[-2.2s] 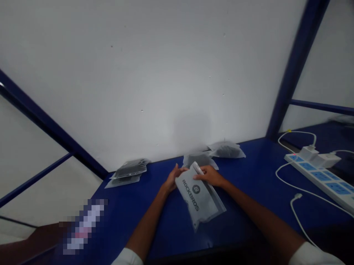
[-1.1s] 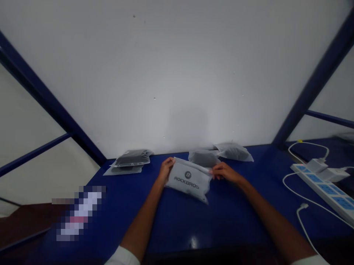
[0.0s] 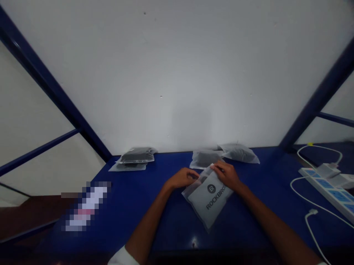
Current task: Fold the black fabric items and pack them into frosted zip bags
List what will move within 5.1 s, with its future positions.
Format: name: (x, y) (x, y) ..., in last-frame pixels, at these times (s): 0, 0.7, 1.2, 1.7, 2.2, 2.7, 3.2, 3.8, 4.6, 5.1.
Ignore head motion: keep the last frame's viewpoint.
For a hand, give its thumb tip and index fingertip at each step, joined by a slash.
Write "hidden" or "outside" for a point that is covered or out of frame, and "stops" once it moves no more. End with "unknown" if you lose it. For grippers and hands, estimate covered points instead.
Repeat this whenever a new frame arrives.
frosted ROCKBROS zip bag: (210, 196) (213, 192) (222, 179) (227, 155) (237, 167) stops
black fabric item: hidden (192, 164) (181, 155) (181, 154) (202, 180) (195, 192) (204, 192) (207, 193) (206, 181) (205, 189)
left hand: (199, 183)/(202, 180) (190, 162)/(187, 156) (177, 157)/(174, 152) (175, 157)/(175, 152) (188, 177)/(186, 165) (187, 172)/(191, 157) (200, 191)/(200, 169) (202, 197)/(203, 181) (175, 177)/(182, 176) (182, 184)/(184, 183)
right hand: (212, 167)/(211, 170) (215, 163)/(214, 166) (233, 152)/(228, 153) (246, 149)/(250, 144) (221, 160)/(220, 158) (205, 189)/(197, 173) (214, 172)/(212, 169) (215, 183)/(220, 186) (225, 172)/(226, 169) (223, 185)/(221, 179)

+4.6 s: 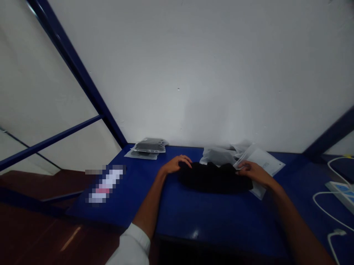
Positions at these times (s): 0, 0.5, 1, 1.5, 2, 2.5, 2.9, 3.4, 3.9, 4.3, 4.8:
frosted ROCKBROS zip bag: (260, 165) (260, 165) (260, 165) (260, 165) (260, 165) (254, 194) (239, 192) (234, 193) (207, 184) (201, 182) (202, 177)
black fabric item: (215, 178) (214, 185) (221, 190) (210, 194) (212, 184) (255, 151) (255, 151) (252, 151) (251, 152) stops
left hand: (184, 169)/(192, 170) (192, 177)/(193, 176) (212, 187)/(209, 177) (207, 180)/(205, 171) (209, 170)/(208, 165) (242, 227)/(246, 196) (213, 194)/(223, 196) (229, 221)/(230, 177) (192, 190)/(207, 176) (209, 212)/(222, 171) (212, 200)/(220, 166)
right hand: (237, 172)/(238, 169) (233, 185)/(231, 179) (226, 178)/(227, 175) (211, 190)/(208, 188) (217, 189)/(209, 170) (250, 153)/(253, 149) (251, 153)/(254, 149) (248, 154)/(252, 148) (246, 154)/(249, 149) stops

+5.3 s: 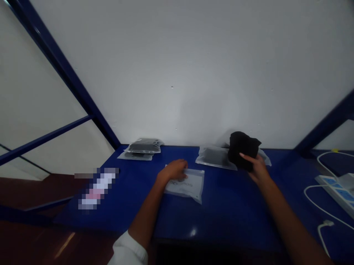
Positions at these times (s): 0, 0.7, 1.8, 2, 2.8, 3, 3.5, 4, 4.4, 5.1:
frosted ROCKBROS zip bag: (185, 183) (216, 202) (210, 207) (209, 209) (203, 213) (203, 214) (212, 224) (212, 227) (209, 226) (199, 187)
black fabric item: (243, 150) (225, 158) (213, 168) (214, 172) (213, 174) (215, 175) (221, 189) hidden hidden (214, 184)
left hand: (186, 176)/(187, 172) (209, 186)/(213, 187) (216, 184)/(209, 183) (218, 185)/(207, 185) (221, 193)/(207, 188) (221, 194)/(207, 187) (228, 207)/(208, 194) (232, 213)/(213, 199) (228, 209)/(211, 198) (210, 171)/(203, 156)
right hand: (240, 153)/(243, 149) (224, 163)/(225, 155) (214, 184)/(209, 170) (216, 193)/(209, 181) (213, 185)/(207, 178) (212, 184)/(208, 179) (221, 201)/(219, 198) unknown

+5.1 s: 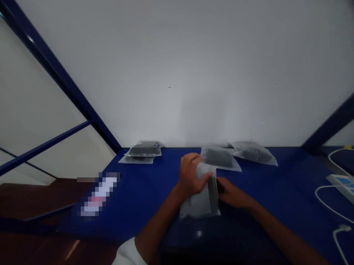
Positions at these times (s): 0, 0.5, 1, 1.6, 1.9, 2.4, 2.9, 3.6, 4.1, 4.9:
frosted ROCKBROS zip bag: (201, 194) (212, 170) (217, 170) (219, 174) (207, 165) (205, 164) (207, 174) (218, 192) (216, 188) (214, 189)
black fabric item: (217, 188) (229, 173) hidden hidden hidden hidden hidden hidden hidden hidden
left hand: (213, 175)/(205, 160) (213, 175)/(201, 155) (215, 186)/(210, 163) (221, 186)/(215, 170) (211, 171)/(206, 163) (206, 163)/(203, 161) (188, 154)/(193, 157) (203, 177)/(200, 176) (199, 171)/(195, 175) (200, 171)/(198, 173)
right hand: (211, 194)/(203, 188) (218, 176)/(214, 173) (217, 169)/(214, 163) (214, 179)/(214, 169) (226, 164)/(227, 152) (218, 168)/(220, 154) (219, 171)/(217, 165) (220, 169)/(219, 164) (223, 168)/(222, 164) (224, 168)/(224, 169)

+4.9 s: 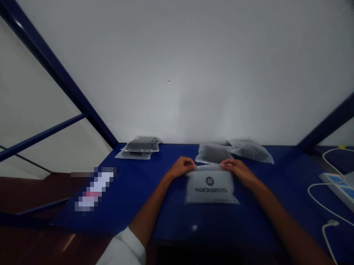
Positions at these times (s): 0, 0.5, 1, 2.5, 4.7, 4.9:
frosted ROCKBROS zip bag: (211, 185) (210, 187) (208, 193) (208, 196) (214, 192) (214, 192)
left hand: (198, 167)/(195, 169) (199, 170)/(196, 172) (199, 176)/(197, 177) (203, 175)/(200, 178) (204, 179)/(204, 177) (205, 179)/(206, 177)
right hand: (221, 165)/(221, 166) (220, 166)/(221, 169) (217, 169)/(220, 172) (215, 169)/(216, 172) unknown

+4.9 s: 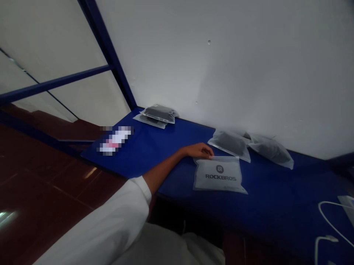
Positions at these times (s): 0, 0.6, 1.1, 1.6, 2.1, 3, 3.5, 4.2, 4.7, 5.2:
frosted ROCKBROS zip bag: (219, 174) (219, 174) (216, 173) (184, 126) (182, 130) stops
frosted zip bag with dark fabric: (230, 144) (230, 144) (230, 144) (230, 144) (228, 136) (227, 140) (230, 142) (224, 137) (220, 140) (222, 147)
left hand: (213, 161)/(214, 159) (213, 161)/(214, 160) (211, 158)/(210, 156) (179, 119)/(177, 121) (212, 145)/(215, 140) (214, 148)/(215, 146) (214, 154)/(223, 153) (200, 136)/(208, 133) (208, 142)/(210, 141) (217, 159)/(223, 156)

